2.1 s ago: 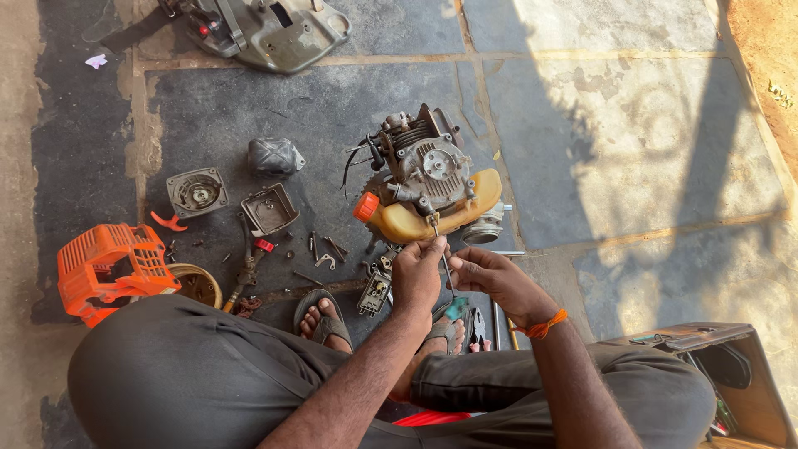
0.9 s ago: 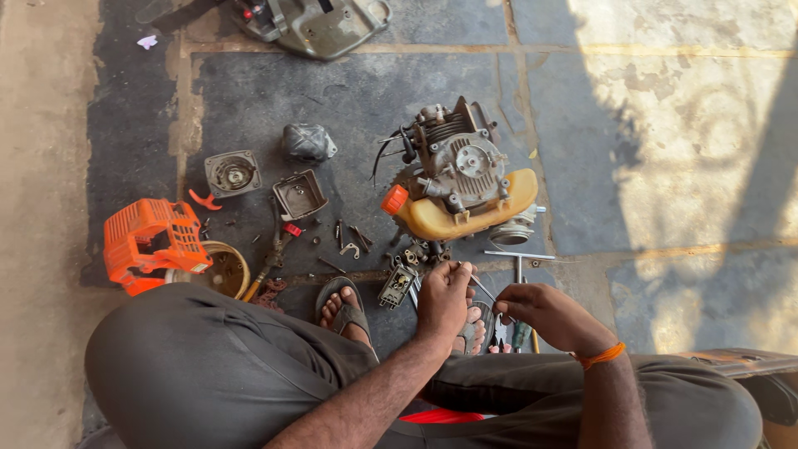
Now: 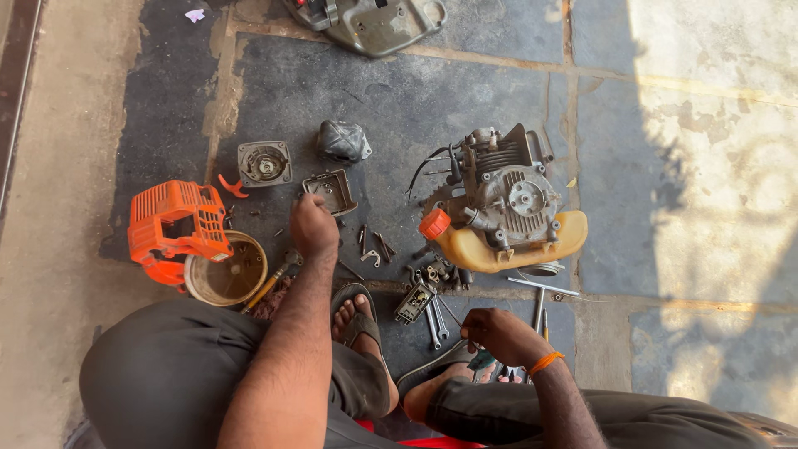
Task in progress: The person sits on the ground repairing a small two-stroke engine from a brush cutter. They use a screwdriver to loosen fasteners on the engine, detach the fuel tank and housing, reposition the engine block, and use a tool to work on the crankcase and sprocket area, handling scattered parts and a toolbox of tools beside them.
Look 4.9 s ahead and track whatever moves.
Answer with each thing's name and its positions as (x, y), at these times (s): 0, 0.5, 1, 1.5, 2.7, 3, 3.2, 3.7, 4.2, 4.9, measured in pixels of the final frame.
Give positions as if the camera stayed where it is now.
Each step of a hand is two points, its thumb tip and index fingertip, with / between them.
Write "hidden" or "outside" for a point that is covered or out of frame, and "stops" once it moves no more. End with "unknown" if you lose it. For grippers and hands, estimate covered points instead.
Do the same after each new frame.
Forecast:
small engine with yellow fuel tank: (507, 205) (507, 205) (507, 205) (504, 206) (500, 204) (496, 200) (497, 199) (490, 188) (494, 184) (493, 181)
green-handled screwdriver: (464, 329) (490, 307) (548, 282) (542, 274) (541, 276) (536, 280) (528, 280) (534, 266) (547, 290) (521, 293)
left hand: (321, 203)/(322, 198) (309, 173)/(304, 174) (465, 207)/(420, 179) (449, 232)/(422, 208) (447, 223)/(428, 213) (448, 225)/(424, 212) (453, 231)/(432, 216) (447, 190)/(438, 199) (460, 191)/(438, 198) (467, 189)/(433, 202)
right hand: (463, 328)/(469, 339) (487, 309)/(486, 316) (587, 241)/(557, 239) (562, 231)/(536, 229) (560, 235)/(530, 236) (578, 246)/(531, 237) (576, 246)/(514, 242) (549, 231)/(524, 225) (573, 259)/(541, 261) (526, 299)/(515, 279)

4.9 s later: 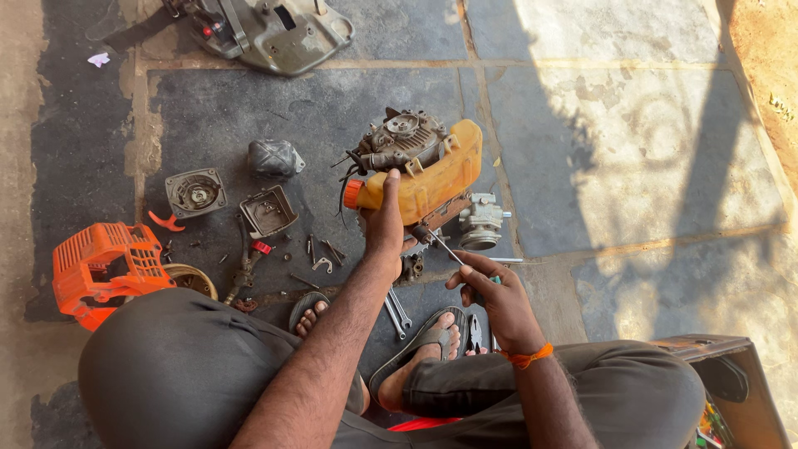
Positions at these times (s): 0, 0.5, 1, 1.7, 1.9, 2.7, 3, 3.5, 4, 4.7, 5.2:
small engine with yellow fuel tank: (415, 166) (413, 167) (420, 173) (423, 179) (423, 177) (427, 179) (423, 174) (420, 172) (421, 173) stops
green-handled screwdriver: (463, 264) (462, 263) (457, 268) (443, 285) (444, 285) (434, 276) (466, 275) (471, 264) (472, 264) (469, 267) (474, 277)
left hand: (394, 178)/(371, 200) (392, 179)/(378, 195) (401, 190)/(377, 200) (394, 212)/(374, 223) (398, 212)/(390, 217) (409, 216)/(381, 218) (400, 206)/(376, 215) (396, 206)/(381, 211) (397, 211)/(374, 217) (400, 215)/(368, 217) (402, 217)/(366, 221)
right hand: (466, 268)/(456, 253) (465, 266)/(452, 254) (456, 271)/(448, 256) (436, 288)/(424, 282) (434, 287)/(426, 279) (429, 304)/(441, 281) (461, 286)/(452, 278) (476, 271)/(457, 270) (472, 268)/(460, 272) (445, 298)/(475, 272) (459, 284)/(484, 262)

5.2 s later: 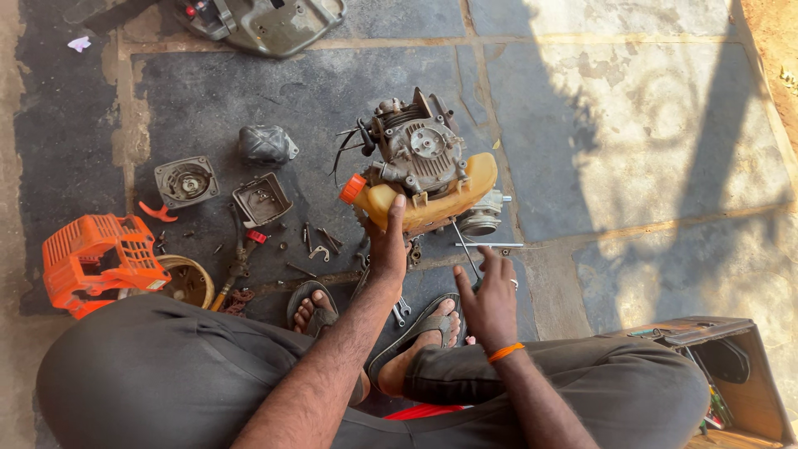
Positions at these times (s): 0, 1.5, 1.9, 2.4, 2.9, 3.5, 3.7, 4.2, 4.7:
green-handled screwdriver: (473, 264) (395, 290) stops
right hand: (457, 271)/(484, 248) (456, 217)/(442, 228) (453, 222)/(456, 221) (462, 214)/(444, 223) (454, 213)/(445, 223) (459, 214)/(442, 225) (450, 216)/(445, 223) (462, 215)/(445, 225) (466, 218)/(451, 224)

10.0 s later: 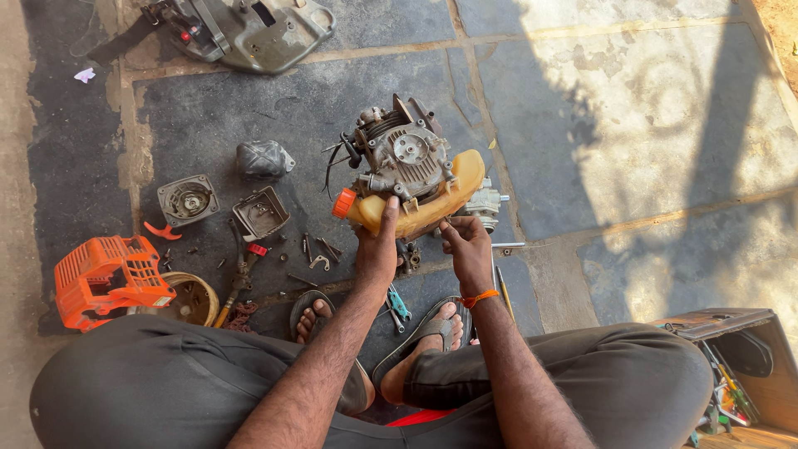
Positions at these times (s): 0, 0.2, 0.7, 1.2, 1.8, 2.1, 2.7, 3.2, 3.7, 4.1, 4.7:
right hand: (445, 222)/(448, 225) (460, 217)/(442, 230) (454, 218)/(448, 223) (445, 223)/(449, 224) (445, 222)/(448, 226) (458, 218)/(439, 229) (441, 223)/(449, 222) (454, 233)/(447, 225) (414, 234)/(407, 242) (408, 239)/(408, 242) (405, 239)/(404, 241)

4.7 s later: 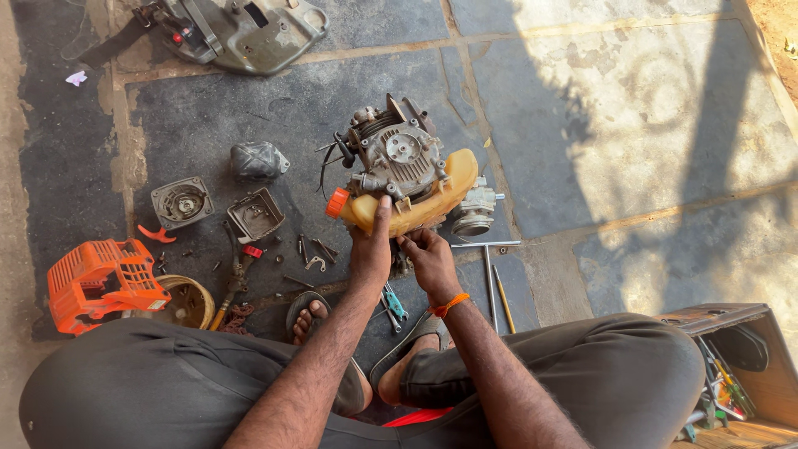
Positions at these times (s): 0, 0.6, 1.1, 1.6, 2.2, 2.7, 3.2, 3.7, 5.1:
green-handled screwdriver: (389, 294) (389, 294) (389, 294) (388, 294) (403, 322) (452, 296) (436, 291) (426, 294) (420, 300)
left hand: (384, 205)/(355, 209) (359, 213)/(352, 214) (371, 252)/(385, 265) (370, 240)/(384, 251) (372, 232)/(380, 249) (388, 234)/(398, 255) (387, 235)/(409, 258) stops
right hand: (400, 238)/(399, 241) (417, 238)/(417, 247) (409, 270)/(408, 268) (404, 316)/(387, 300) (409, 333)/(424, 328) (481, 298)/(472, 303) (459, 294)/(449, 300) (448, 298)/(440, 307) (439, 298)/(420, 316)

